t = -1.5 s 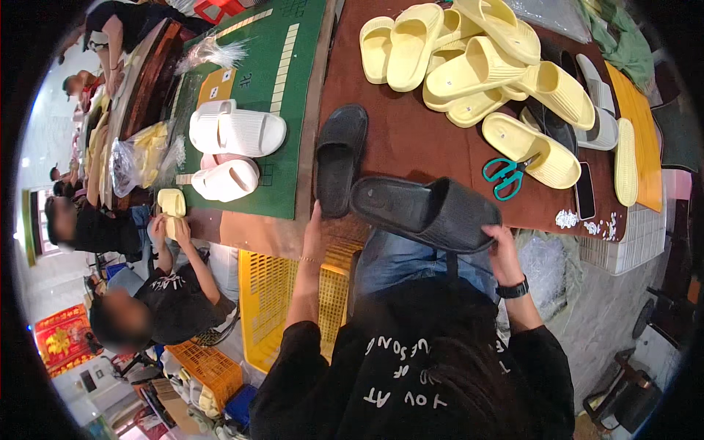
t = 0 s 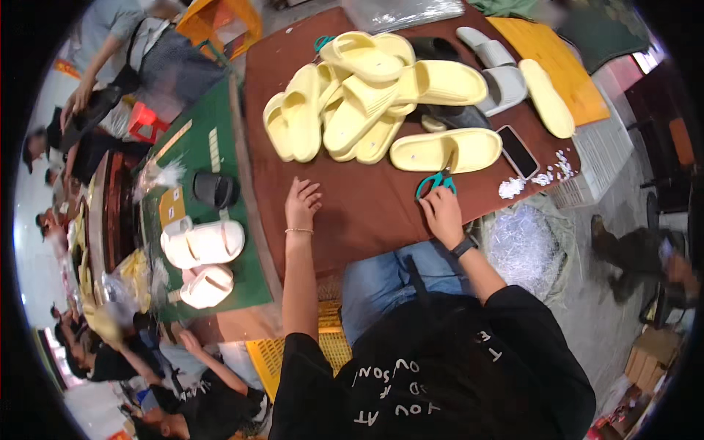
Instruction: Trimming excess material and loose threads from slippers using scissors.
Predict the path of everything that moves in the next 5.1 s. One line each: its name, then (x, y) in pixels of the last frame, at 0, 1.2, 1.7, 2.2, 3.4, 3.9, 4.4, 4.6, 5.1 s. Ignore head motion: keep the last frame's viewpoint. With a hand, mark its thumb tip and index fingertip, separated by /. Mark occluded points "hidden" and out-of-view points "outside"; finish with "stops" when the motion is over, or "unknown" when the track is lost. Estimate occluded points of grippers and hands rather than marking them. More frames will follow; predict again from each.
teal-handled scissors: (438, 181) (446, 206) (390, 265) (377, 227) (397, 184) stops
yellow slipper: (303, 112) (303, 239) (297, 245) stops
yellow slipper: (357, 114) (357, 114) (357, 114) (357, 114) (316, 197) (355, 242) (368, 246) (360, 239) (361, 238)
left hand: (294, 180)/(305, 179) (317, 284)/(301, 292) (333, 241)/(330, 240) (332, 254)/(336, 255) (335, 200)/(326, 202) (366, 252)/(358, 249) (377, 255)/(369, 251) (367, 249)/(361, 245) (364, 251)/(358, 247)
right hand: (424, 201)/(429, 201) (439, 225)/(456, 202) (391, 260)/(378, 270) (370, 223)/(368, 234) (488, 238)/(503, 230) (394, 274)/(388, 265) (395, 277)/(397, 268) (412, 279)/(415, 271) (509, 183)/(518, 186)

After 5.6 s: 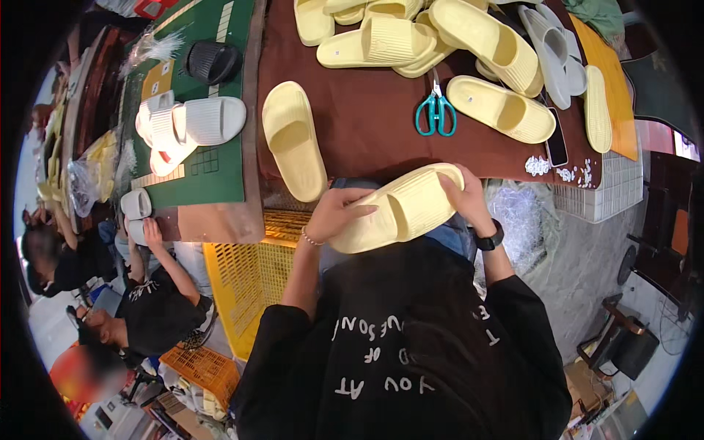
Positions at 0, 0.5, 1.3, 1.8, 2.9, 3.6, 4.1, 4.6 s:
teal-handled scissors: (436, 109) (436, 109) (434, 106) (437, 162) (414, 226) (392, 172) (354, 138) (438, 118)
yellow slipper: (294, 141) (291, 122) (207, 200) (202, 190) stops
yellow slipper: (398, 208) (360, 181) (200, 198) (198, 187) stops
yellow slipper: (376, 45) (376, 45) (376, 45) (371, 48) (372, 117) stops
yellow slipper: hidden hidden hidden hidden (363, 89) (302, 107) (302, 116) (302, 116)
left hand: (374, 208)/(376, 196) (311, 175)/(318, 178) (224, 203)/(232, 196) (362, 51)/(356, 49) (333, 104)/(336, 76) (340, 118)/(338, 97) (329, 120)/(329, 117) (399, 238)/(398, 241)
right hand: (445, 173)/(443, 160) (408, 207)/(410, 209) (434, 115)/(446, 107) (438, 168)/(439, 167) (436, 222)/(398, 229) (408, 161)/(372, 181) (356, 127)/(341, 153) (442, 139)/(440, 126)

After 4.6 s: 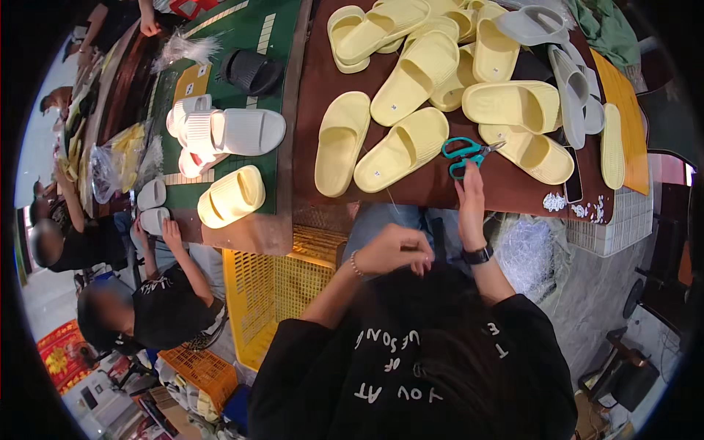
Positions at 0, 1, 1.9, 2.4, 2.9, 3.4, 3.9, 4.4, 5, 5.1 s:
yellow slipper: (401, 150) (401, 150) (409, 152) (415, 182) (413, 183) (413, 180) (403, 186) (420, 233) (397, 210) (397, 206)
left hand: (427, 265)/(425, 268) (445, 234)/(446, 233) (392, 170)/(374, 148) (410, 190)/(408, 180) (412, 193)/(408, 183) (410, 189)/(407, 181) (399, 195)/(397, 185) (409, 240)/(410, 231) (360, 200)/(362, 204) (366, 202)/(370, 204)
right hand: (471, 174)/(469, 161) (426, 251)/(424, 236) (525, 282)/(531, 298) (436, 230)/(438, 216) (429, 223)/(434, 216) (436, 239)/(440, 235) (545, 190)/(556, 202) (469, 207)/(469, 195) (434, 240)/(429, 248) (430, 239)/(426, 249)

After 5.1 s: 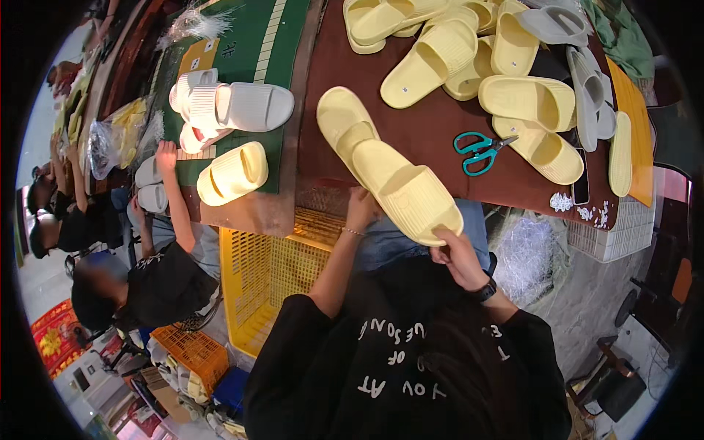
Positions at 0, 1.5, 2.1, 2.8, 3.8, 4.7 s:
teal-handled scissors: (482, 150) (511, 177) (499, 240) (450, 224) (515, 128) (462, 104)
yellow slipper: (407, 191) (279, 45) stops
yellow slipper: (349, 130) (284, 48) stops
yellow slipper: (428, 63) (444, 160) (505, 174) (505, 174) (505, 174) (475, 171)
yellow slipper: hidden (399, 70) (431, 114) (397, 143) (402, 159) (402, 159)
left hand: (370, 187)/(374, 190) (409, 188)/(394, 199) (400, 141)/(415, 109) (404, 162)/(402, 136) (406, 271)/(405, 270) (465, 210)/(451, 217)
right hand: (436, 228)/(431, 239) (501, 190)/(520, 184) (507, 250)/(485, 226) (463, 225)/(431, 227) (519, 143)/(530, 131) (537, 268)/(534, 275)

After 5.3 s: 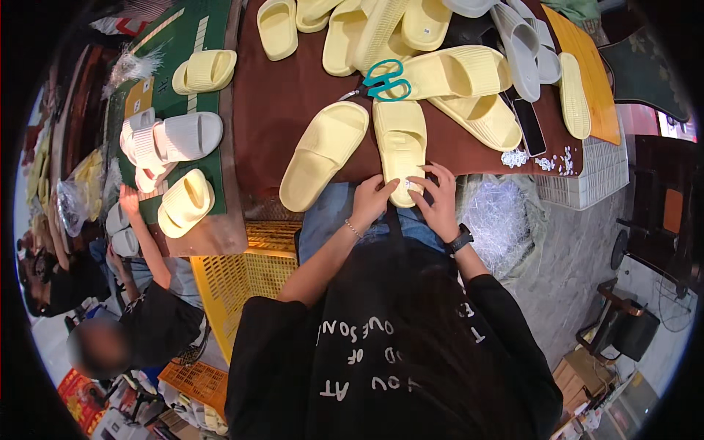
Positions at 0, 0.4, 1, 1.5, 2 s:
right hand: (414, 194)/(414, 180) (409, 187)/(414, 178) (408, 184)/(415, 177) (474, 172)/(475, 174) (509, 173)/(513, 181)

